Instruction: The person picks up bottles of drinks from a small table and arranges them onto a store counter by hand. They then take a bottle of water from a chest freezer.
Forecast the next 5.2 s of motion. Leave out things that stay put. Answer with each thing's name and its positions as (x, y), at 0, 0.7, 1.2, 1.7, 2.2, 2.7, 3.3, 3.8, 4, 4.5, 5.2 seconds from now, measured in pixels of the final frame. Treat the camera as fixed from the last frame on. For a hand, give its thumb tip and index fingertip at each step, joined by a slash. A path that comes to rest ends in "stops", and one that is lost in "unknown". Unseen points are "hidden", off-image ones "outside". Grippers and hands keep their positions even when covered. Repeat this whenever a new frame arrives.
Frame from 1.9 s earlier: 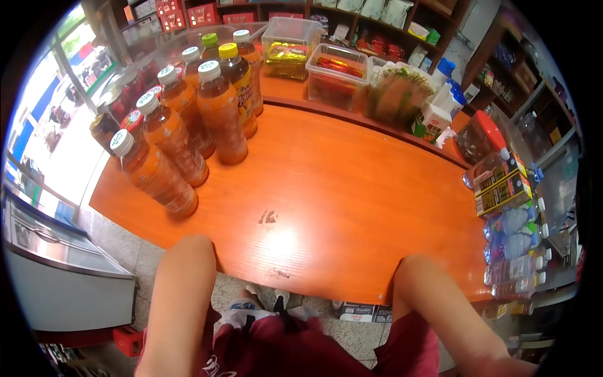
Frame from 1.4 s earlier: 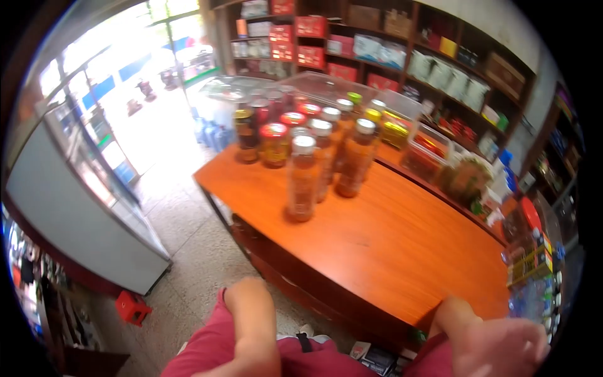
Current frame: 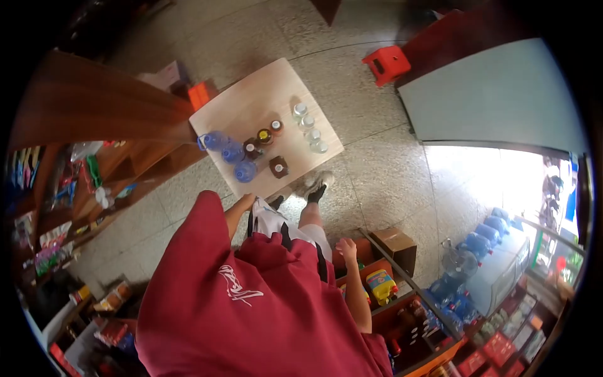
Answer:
amber tea bottle with white cap: (277, 127) (277, 127) (277, 127) (276, 128) (286, 127) (314, 135) (346, 173) (329, 202) (347, 237) (352, 362) outside
left hand: (259, 198)/(256, 197) (302, 197)/(297, 197) (290, 146)/(285, 148) (291, 132)/(278, 131) (296, 135)/(280, 129) (313, 152)/(300, 128) (346, 198)/(344, 162) (329, 216)/(337, 192) (329, 251)/(351, 228) (327, 340)/(353, 329) outside
right hand: (340, 238)/(338, 238) (343, 195)/(343, 196) (297, 144)/(293, 147) (272, 134)/(270, 117) (279, 132)/(282, 120) (307, 147)/(309, 116) (327, 195)/(331, 159) (293, 217)/(325, 184) (315, 241)/(350, 222) (337, 366)/(366, 366) outside

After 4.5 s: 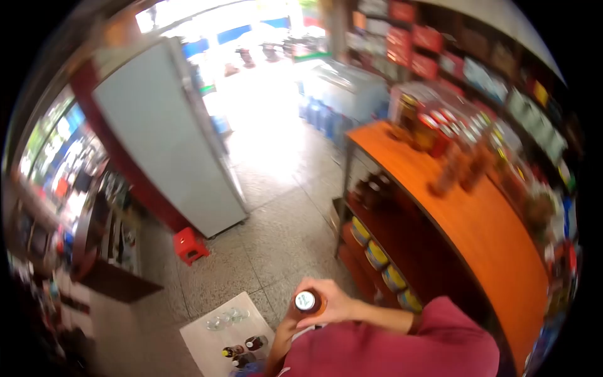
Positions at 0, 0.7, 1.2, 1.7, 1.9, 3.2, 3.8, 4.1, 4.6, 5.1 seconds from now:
amber tea bottle with white cap: (309, 303) (490, 254) (498, 191) (487, 180) (485, 176) (477, 170) (477, 168) (477, 166) (476, 167) (473, 173)
left hand: (323, 319)/(312, 295) (479, 271)/(491, 251) (489, 220)/(493, 211) (479, 205)/(485, 181) (481, 200)/(484, 174) (482, 195)/(478, 165) (478, 192)/(481, 163) (473, 194)/(484, 165) (475, 191)/(484, 164) (417, 278)/(415, 271)
right hand: (300, 322)/(297, 294) (483, 256)/(507, 226) (491, 188)/(502, 176) (482, 178)/(495, 168) (482, 177)/(498, 164) (476, 187)/(497, 169) (475, 187)/(495, 169) (475, 186)/(495, 169) (478, 184)/(497, 173) (413, 291)/(413, 285)

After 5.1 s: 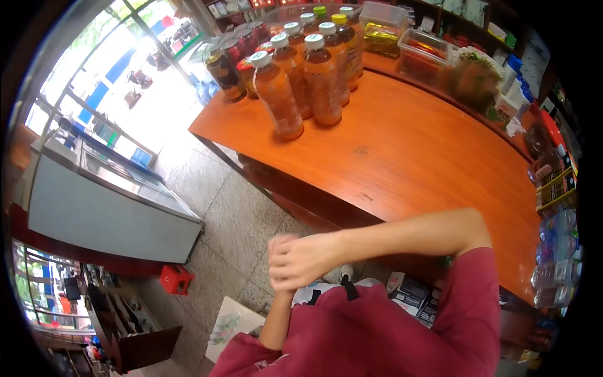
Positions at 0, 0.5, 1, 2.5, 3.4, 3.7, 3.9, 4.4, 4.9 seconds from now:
dark tea bottle with yellow cap: hidden (245, 352) (245, 352) (245, 352) (241, 347) (240, 341) (231, 345) (186, 360) (143, 362)
left hand: (302, 248)/(297, 240) (288, 325)/(288, 328) (268, 315)/(271, 316) (244, 339)/(247, 340) (244, 349)/(242, 356) (243, 346)/(237, 352) (231, 351)/(225, 354) (181, 360)/(184, 371) (137, 369)/outside
right hand: (290, 272)/(279, 270) (313, 258)/(295, 242) (268, 274)/(258, 262) (245, 318)/(246, 316) (240, 350)/(235, 355) (242, 344)/(235, 348) (233, 349)/(226, 352) (180, 363)/(187, 367) outside/(142, 374)

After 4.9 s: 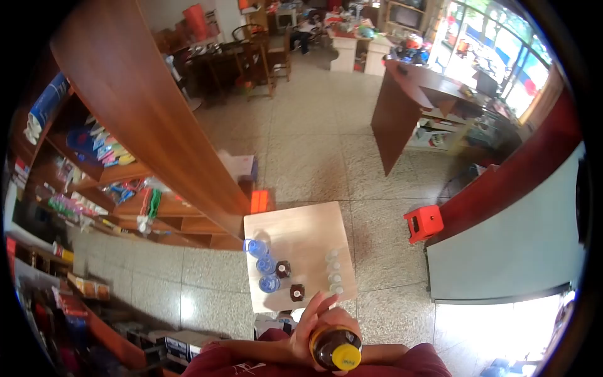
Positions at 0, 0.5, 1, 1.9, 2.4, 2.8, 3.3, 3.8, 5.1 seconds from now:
dark tea bottle with yellow cap: (335, 347) outside outside hidden hidden hidden hidden hidden hidden
left hand: (335, 336)/(308, 306) (279, 348)/(241, 320) outside unknown
right hand: (299, 350)/(327, 317) (262, 365)/(278, 357) outside outside unknown

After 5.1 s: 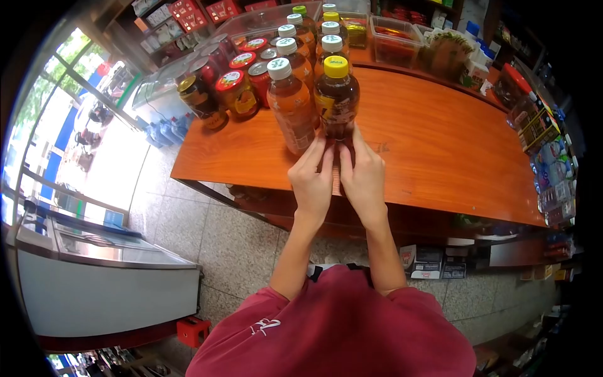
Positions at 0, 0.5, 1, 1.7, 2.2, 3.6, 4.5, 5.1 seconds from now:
left hand: (329, 148)/(324, 133) (326, 149)/(323, 134) (330, 151)/(325, 134) (316, 185)/(308, 172) (289, 325)/(286, 325) (316, 345)/(320, 342) (274, 336)/(279, 335) (268, 351)/(271, 356)
right hand: (345, 146)/(355, 123) (343, 148)/(355, 124) (346, 149)/(355, 124) (364, 194)/(361, 186) (375, 276)/(378, 278) (280, 307)/(282, 304) (253, 307)/(252, 305) (268, 348)/(265, 353)

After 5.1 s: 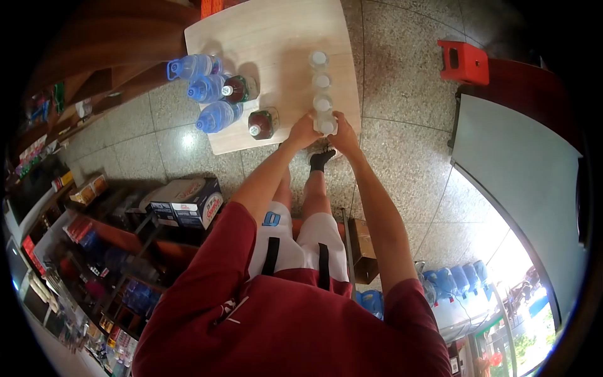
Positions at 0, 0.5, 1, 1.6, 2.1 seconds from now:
clear water bottle with white cap: (325, 123) (321, 146) (324, 251) outside hidden
left hand: (326, 131)/(320, 113) (318, 152)/(320, 130) (318, 255)/(344, 228) outside outside
right hand: (329, 129)/(334, 113) (321, 154)/(324, 126) (319, 241)/(315, 227) outside outside

